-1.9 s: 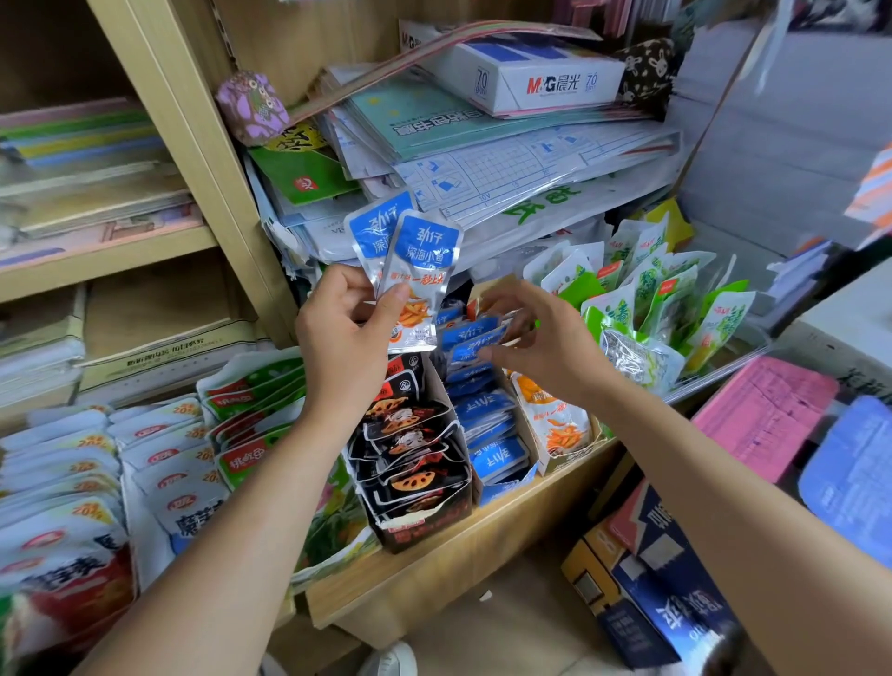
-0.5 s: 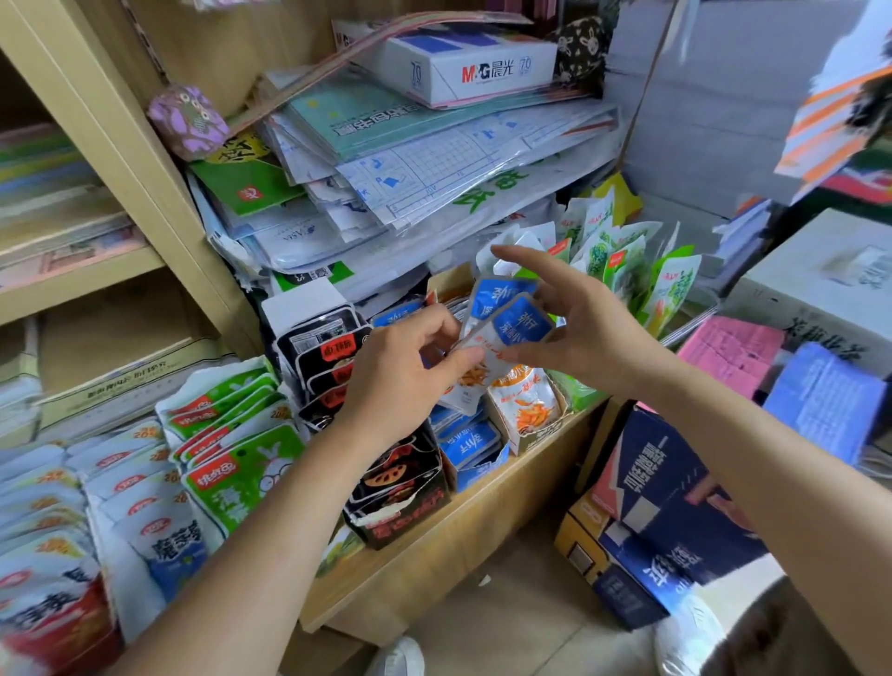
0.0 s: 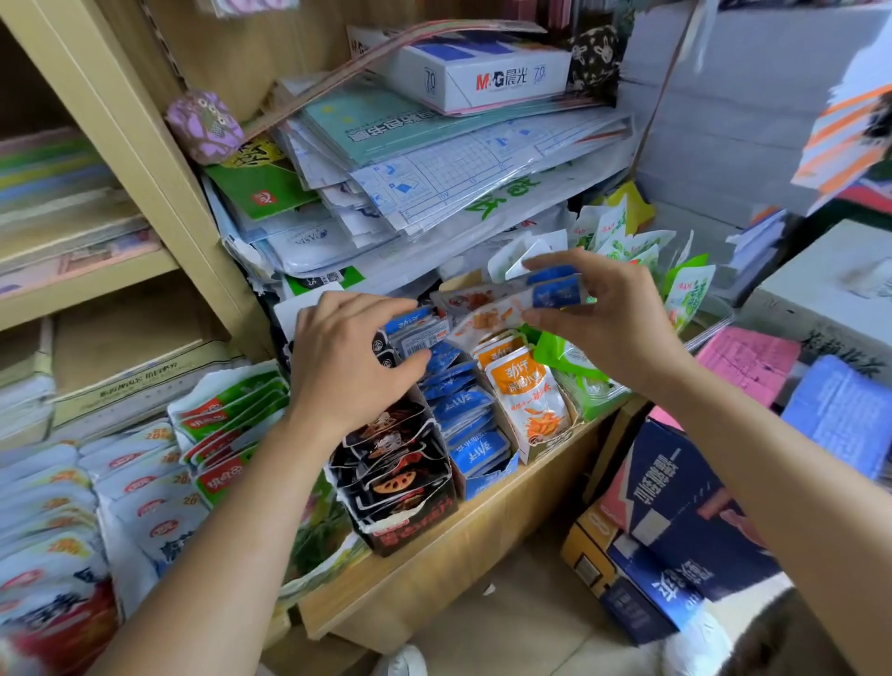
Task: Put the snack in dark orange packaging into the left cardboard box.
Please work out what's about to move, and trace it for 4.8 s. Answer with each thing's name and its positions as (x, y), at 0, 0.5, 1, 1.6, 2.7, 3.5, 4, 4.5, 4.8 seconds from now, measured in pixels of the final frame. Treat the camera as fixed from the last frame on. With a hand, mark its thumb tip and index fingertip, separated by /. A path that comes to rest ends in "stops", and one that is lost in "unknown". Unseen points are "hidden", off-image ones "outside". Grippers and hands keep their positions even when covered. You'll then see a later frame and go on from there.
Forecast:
pair of blue and silver snack packets: (509, 304) (457, 317) (444, 327) (476, 325) (442, 321) (441, 355) hidden hidden hidden
blue and silver snack packet: hidden hidden (410, 340) (408, 282) (419, 318) (421, 335) hidden hidden hidden
blue and silver snack packet: hidden hidden hidden hidden hidden hidden hidden (462, 412) (453, 394)
left hand: (431, 349)/(415, 304) (427, 371)/(423, 359) (429, 348)/(422, 321) (385, 300)/(387, 299) (413, 308)/(427, 293) (426, 333)/(423, 340) (460, 395)/(461, 339) (442, 365)/(444, 328) (441, 365)/(445, 323)
right hand: (528, 315)/(529, 277) (476, 323)/(468, 302) (463, 330)/(446, 298) (498, 322)/(491, 315) (466, 302)/(458, 291) (480, 357)/(472, 334) (485, 383)/(502, 391) (486, 451)/(467, 392) (467, 382)/(470, 381)

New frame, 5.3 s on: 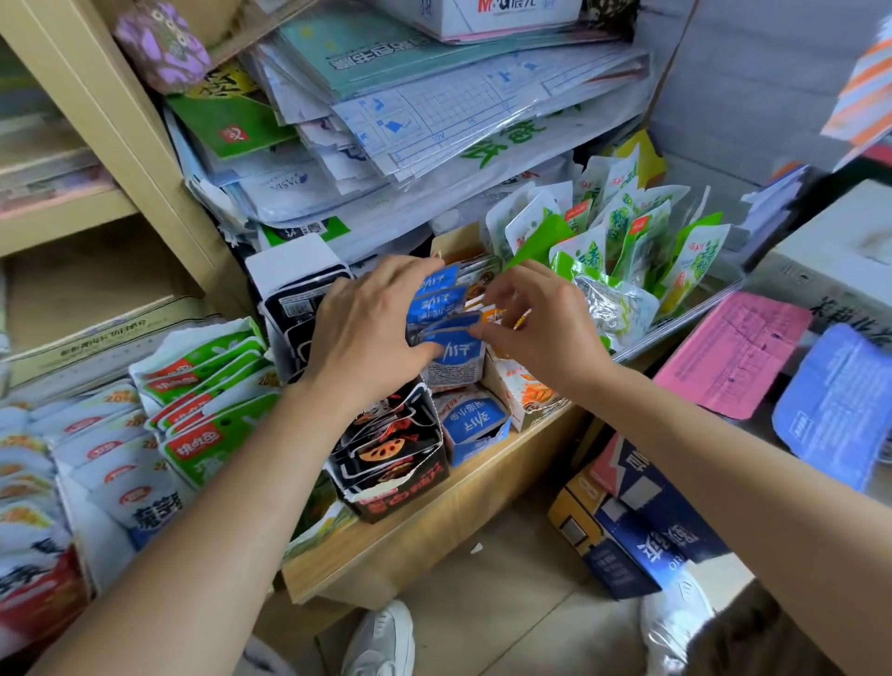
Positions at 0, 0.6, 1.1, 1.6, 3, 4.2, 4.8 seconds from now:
left hand: (447, 347)/(438, 254) (456, 362)/(444, 270) (454, 360)/(444, 272) (464, 366)/(456, 281) (469, 350)/(467, 280) (463, 358)/(469, 285) (465, 357)/(478, 305)
right hand: (473, 328)/(486, 308) (495, 454)/(481, 417) (499, 436)/(503, 428) (502, 396)/(497, 386) (500, 458)/(472, 391) (480, 448)/(466, 417) (486, 412)/(491, 385)

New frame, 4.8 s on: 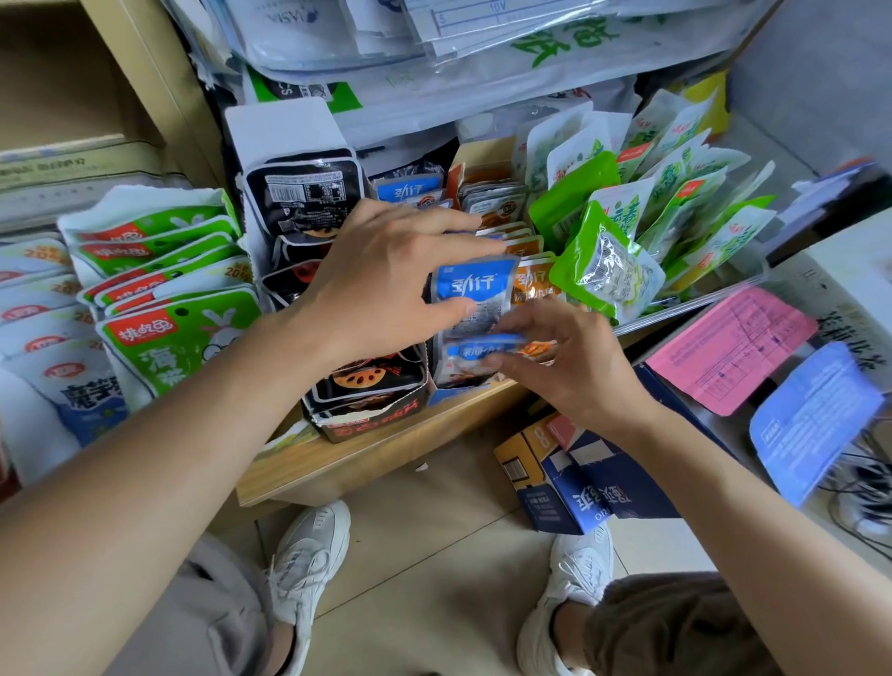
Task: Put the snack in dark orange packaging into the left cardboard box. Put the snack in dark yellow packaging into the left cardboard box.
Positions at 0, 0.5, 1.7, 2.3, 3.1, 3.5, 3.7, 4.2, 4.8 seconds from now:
blue and silver snack packet: (472, 293) (483, 280) (482, 253) (481, 262) (491, 274) (493, 275) (493, 280) (493, 279) (472, 303)
blue and silver snack packet: (477, 357) (474, 339) (461, 308) (462, 317) (474, 327) (475, 332) (475, 338) (479, 340) (460, 352)
blue and silver snack packet: hidden hidden (459, 389) (459, 389) (459, 389) (459, 389) (459, 389) (475, 404) (500, 349)
left hand: (470, 296)/(498, 240) (476, 328)/(491, 251) (464, 286)/(469, 239) (464, 293)/(468, 250) (473, 315)/(477, 264) (476, 318)/(477, 267) (476, 322)/(477, 271) (476, 318)/(474, 272) (487, 306)/(511, 276)
right hand: (479, 359)/(490, 332) (494, 335)/(532, 310) (444, 391)/(447, 368) (452, 396)/(449, 364) (473, 415)/(475, 394) (477, 415)/(483, 404) (476, 422)/(473, 400) (481, 410)/(485, 401) (516, 316)/(524, 305)

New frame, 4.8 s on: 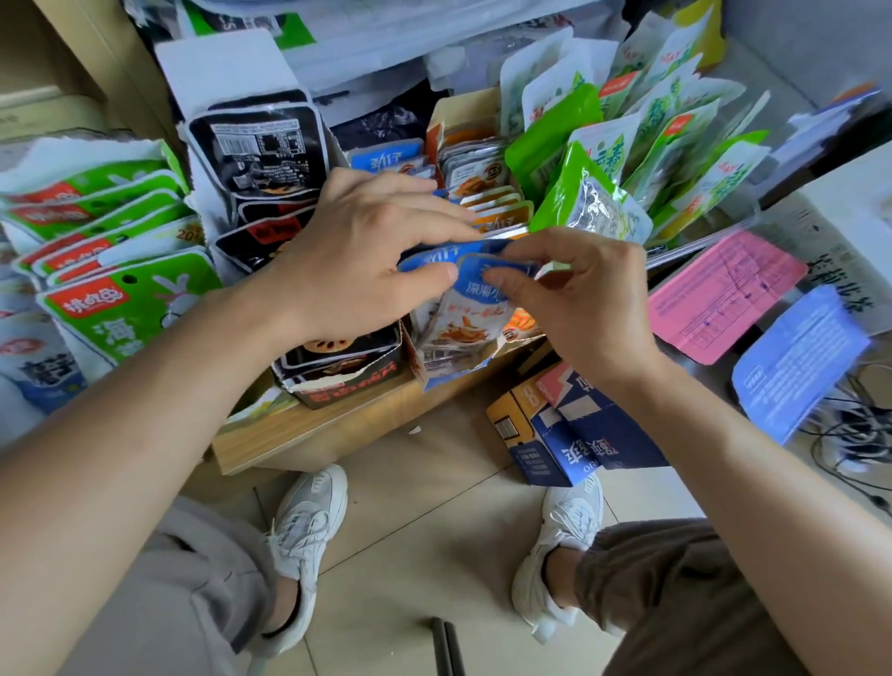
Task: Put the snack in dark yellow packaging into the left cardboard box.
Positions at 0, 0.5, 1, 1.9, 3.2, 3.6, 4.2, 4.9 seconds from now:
blue and silver snack packet: (472, 304) (449, 320) stops
left hand: (457, 258)/(485, 226) (441, 264)/(443, 242) (442, 239)/(429, 243) (453, 276)/(457, 221) (536, 270)/(487, 180) (538, 299)/(504, 204) (530, 243)/(506, 162) (530, 221)/(523, 172)
right hand: (491, 269)/(500, 258) (483, 314)/(513, 221) (483, 331)/(509, 224) (467, 345)/(522, 234) (560, 356)/(552, 271) (568, 378)/(559, 321) (496, 368)/(509, 266) (524, 364)/(510, 293)

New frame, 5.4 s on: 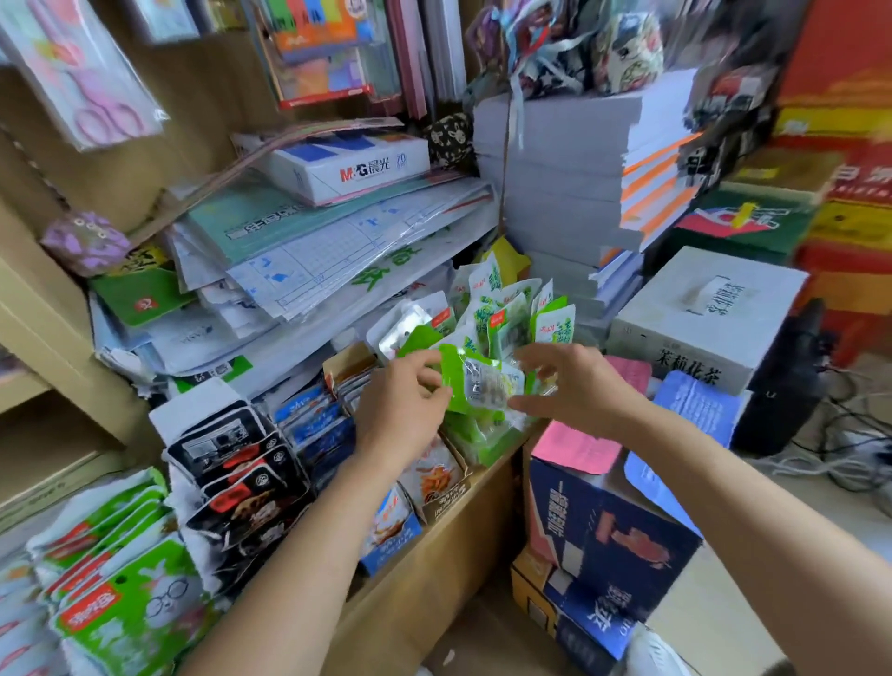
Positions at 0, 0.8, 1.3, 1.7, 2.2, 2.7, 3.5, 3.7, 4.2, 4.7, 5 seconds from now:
green panda snack packet: (481, 383) (551, 324) (513, 361) (486, 347) (467, 403) (474, 413) stops
green snack packet with silver back: (421, 342) (421, 342) (421, 342) (421, 342) (421, 342) (421, 342) (433, 369) (427, 349) (449, 358) (430, 356) (420, 346)
white and green bamboo shoot packet: (462, 361) (472, 376) (455, 368) (440, 360) (438, 361) (461, 373) (483, 385) (495, 386) (491, 387) (474, 389) (468, 377)
left hand: (446, 385)/(440, 353) (450, 361)/(444, 340) (433, 350)/(437, 346) (421, 353)/(414, 336) (429, 371)/(431, 356) (456, 396)/(448, 389) (432, 385)/(405, 380) (409, 348)/(397, 347) (441, 350)/(435, 334) (414, 367)/(412, 354) (421, 354)/(421, 312)
right hand: (510, 401)/(514, 354) (566, 300)/(567, 309) (532, 331)/(518, 325) (498, 306)/(491, 308) (473, 377)/(472, 348) (475, 399)/(466, 349) (469, 402)/(483, 380) (480, 399)/(493, 384) (481, 399)/(487, 378) (469, 404)/(470, 370) (458, 399)/(462, 340)

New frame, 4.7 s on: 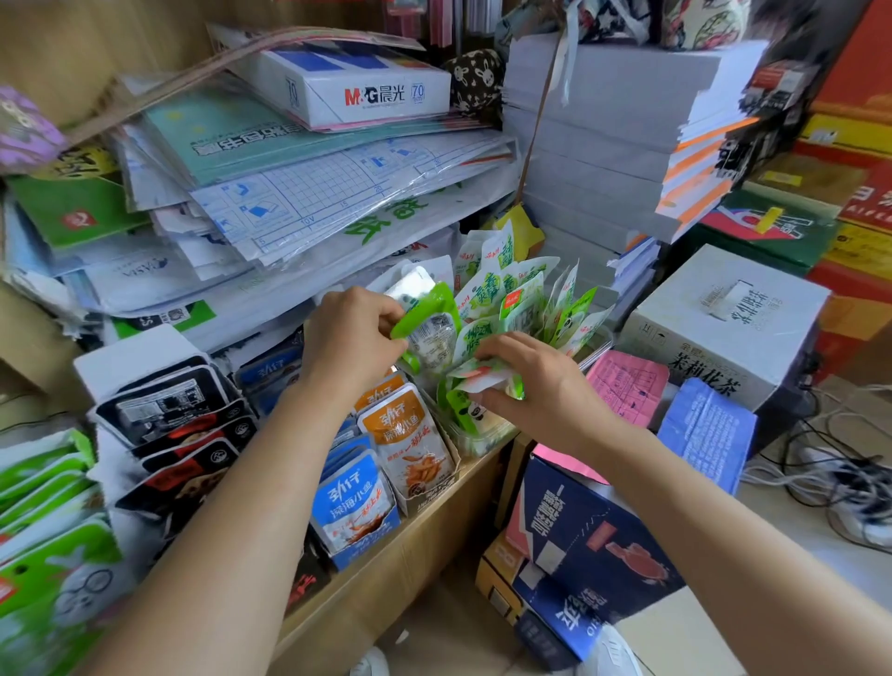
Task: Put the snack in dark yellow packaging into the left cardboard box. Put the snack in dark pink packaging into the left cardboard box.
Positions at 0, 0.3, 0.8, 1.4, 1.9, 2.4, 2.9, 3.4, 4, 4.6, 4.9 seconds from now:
green snack packet with silver back: (431, 332) (428, 320) (422, 311) (413, 307) (433, 289) (429, 296) (425, 303) (421, 310) hidden hidden hidden
white and green bamboo shoot packet: (481, 376) (476, 361) hidden hidden hidden hidden (535, 317) stops
white and green bamboo shoot packet: (520, 307) (520, 307) (515, 330) (499, 339) (517, 323) (522, 324) (541, 340) (540, 332) (537, 341) (538, 344) (530, 345)
left hand: (410, 341)/(410, 326) (428, 330)/(433, 279) (459, 357)/(470, 327) (432, 352)/(433, 330) (434, 364)/(442, 298) (484, 270)/(472, 273) (541, 250)/(538, 254) (517, 251)/(515, 254) (530, 268)/(521, 263) (488, 302)/(476, 285) (494, 303)/(472, 299)
right hand: (473, 393)/(475, 354) (460, 385)/(471, 317) (522, 337)/(511, 301) (479, 332)/(477, 322) (572, 267)/(590, 268) (526, 303)/(516, 260) (548, 326)/(555, 321) (516, 321)/(535, 245) (543, 329)/(548, 301) (518, 299)/(524, 257) (518, 292)/(530, 308)

